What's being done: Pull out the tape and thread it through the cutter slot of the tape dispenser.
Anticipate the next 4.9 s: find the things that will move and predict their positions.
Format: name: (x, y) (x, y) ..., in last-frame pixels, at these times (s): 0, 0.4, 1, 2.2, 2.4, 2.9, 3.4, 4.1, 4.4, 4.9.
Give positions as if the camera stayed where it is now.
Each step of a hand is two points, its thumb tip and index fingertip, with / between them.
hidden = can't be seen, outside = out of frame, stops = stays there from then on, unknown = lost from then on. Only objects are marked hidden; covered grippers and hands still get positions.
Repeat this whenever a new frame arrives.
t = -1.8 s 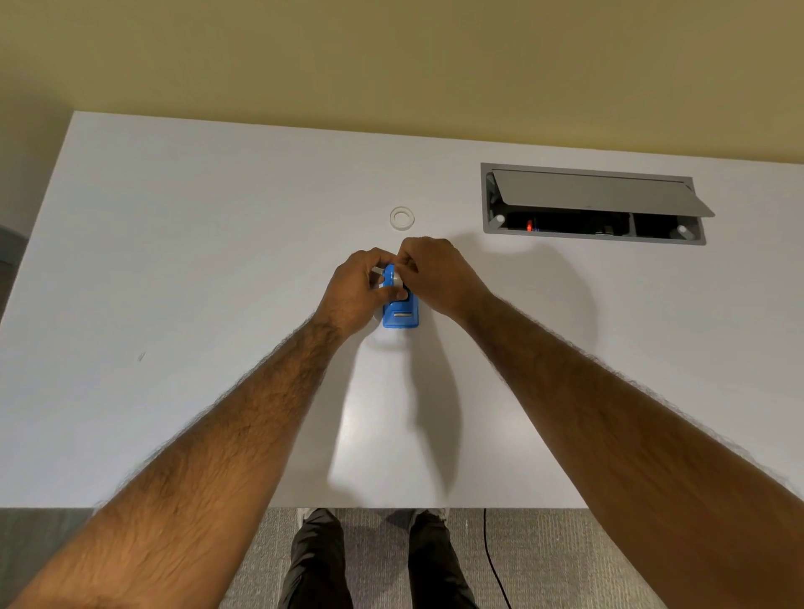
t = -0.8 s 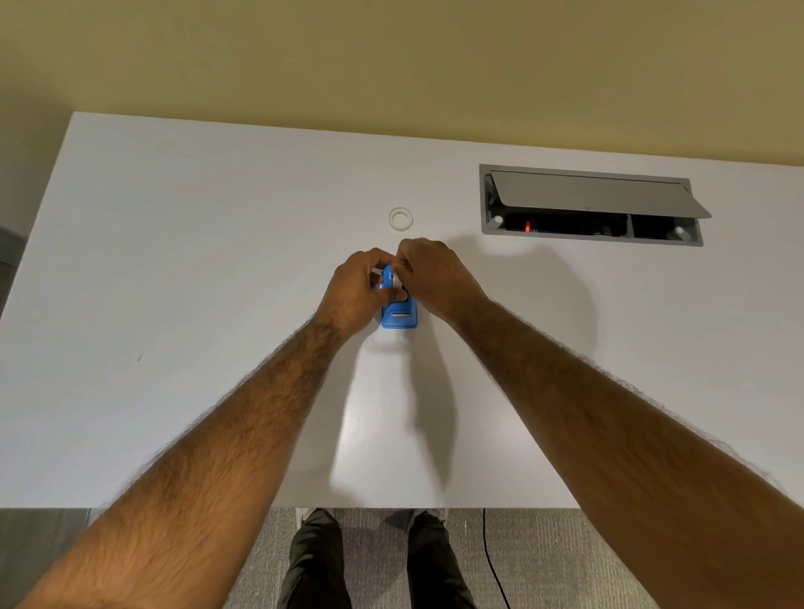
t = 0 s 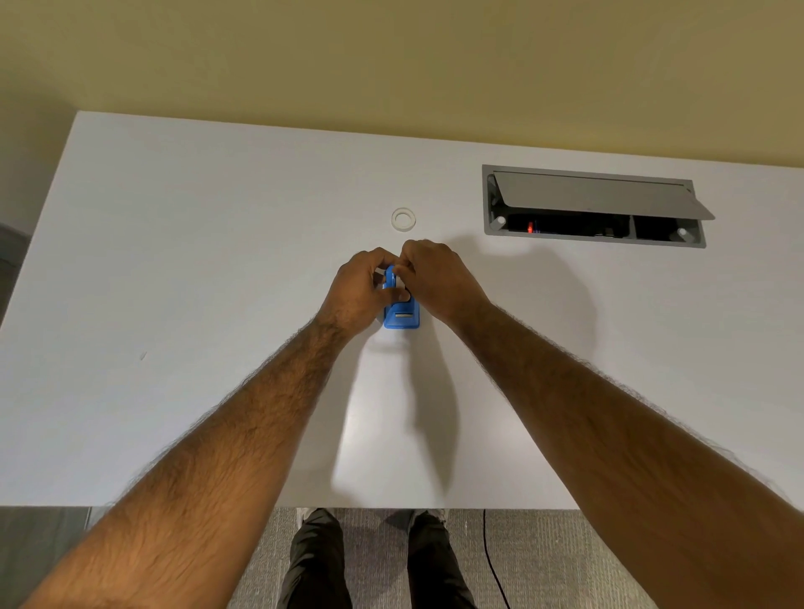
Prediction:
left hand: (406, 296)/(400, 275) (406, 296)/(400, 273) (407, 298)/(400, 273) (406, 299)/(401, 272) (407, 299)/(402, 271) (406, 298)/(400, 273) (406, 298)/(399, 272) (373, 275)/(395, 259) (382, 269)/(403, 267) (397, 267)/(400, 266)
right hand: (401, 265)/(412, 270) (404, 259)/(414, 268) (406, 263)/(411, 272) (409, 270)/(406, 274) (409, 263)/(412, 272) (407, 266)/(409, 268) (409, 266)/(410, 272) (409, 271)/(416, 278) (407, 285)/(411, 286) (420, 312)/(419, 306)

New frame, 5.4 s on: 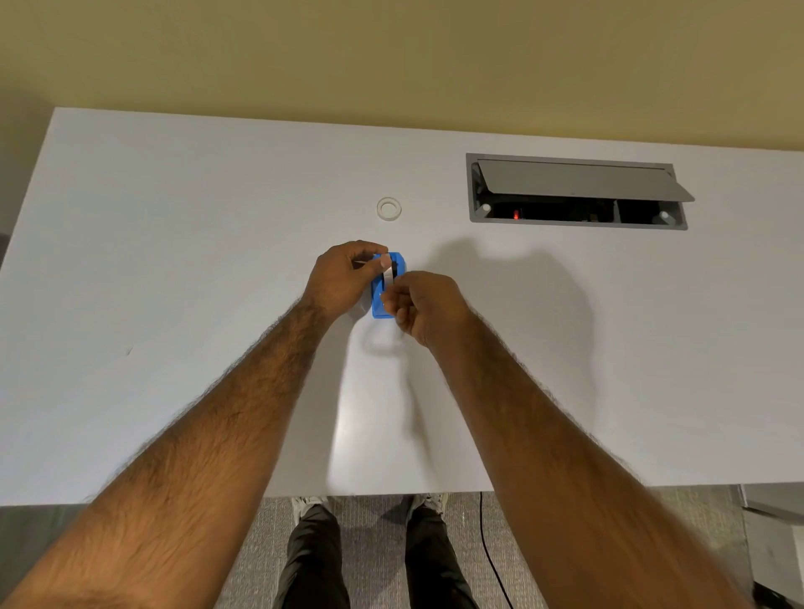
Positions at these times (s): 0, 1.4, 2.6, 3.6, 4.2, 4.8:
left hand: (386, 257)/(386, 253) (375, 263)/(381, 252) (373, 260)/(380, 252) (363, 297)/(374, 295) (367, 293)/(377, 294) (377, 293)/(383, 297)
right hand: (395, 290)/(388, 291) (390, 290)/(387, 295) (390, 312)/(386, 312) (402, 302)/(398, 289) (393, 295)/(391, 300) (395, 304)/(393, 309)

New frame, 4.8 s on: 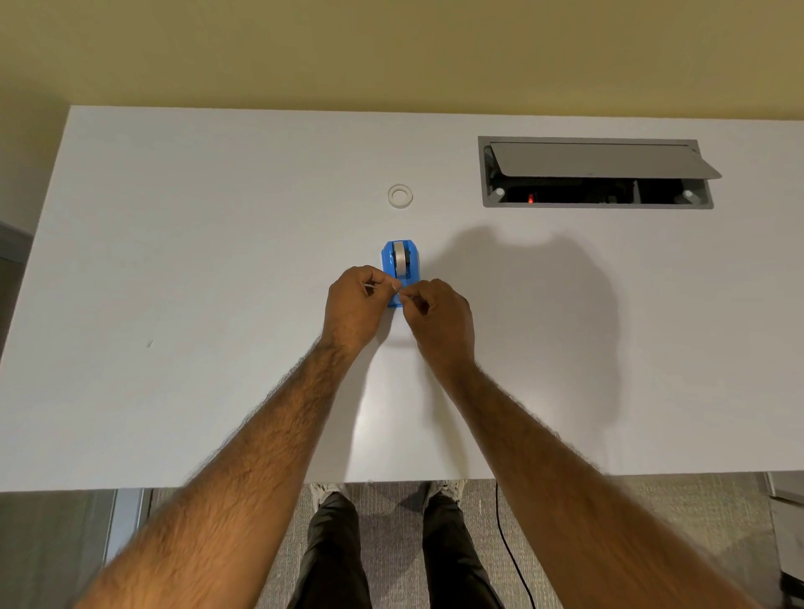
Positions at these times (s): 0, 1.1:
left hand: (390, 281)/(395, 285) (390, 304)/(389, 287)
right hand: (408, 292)/(406, 297) (422, 304)/(415, 312)

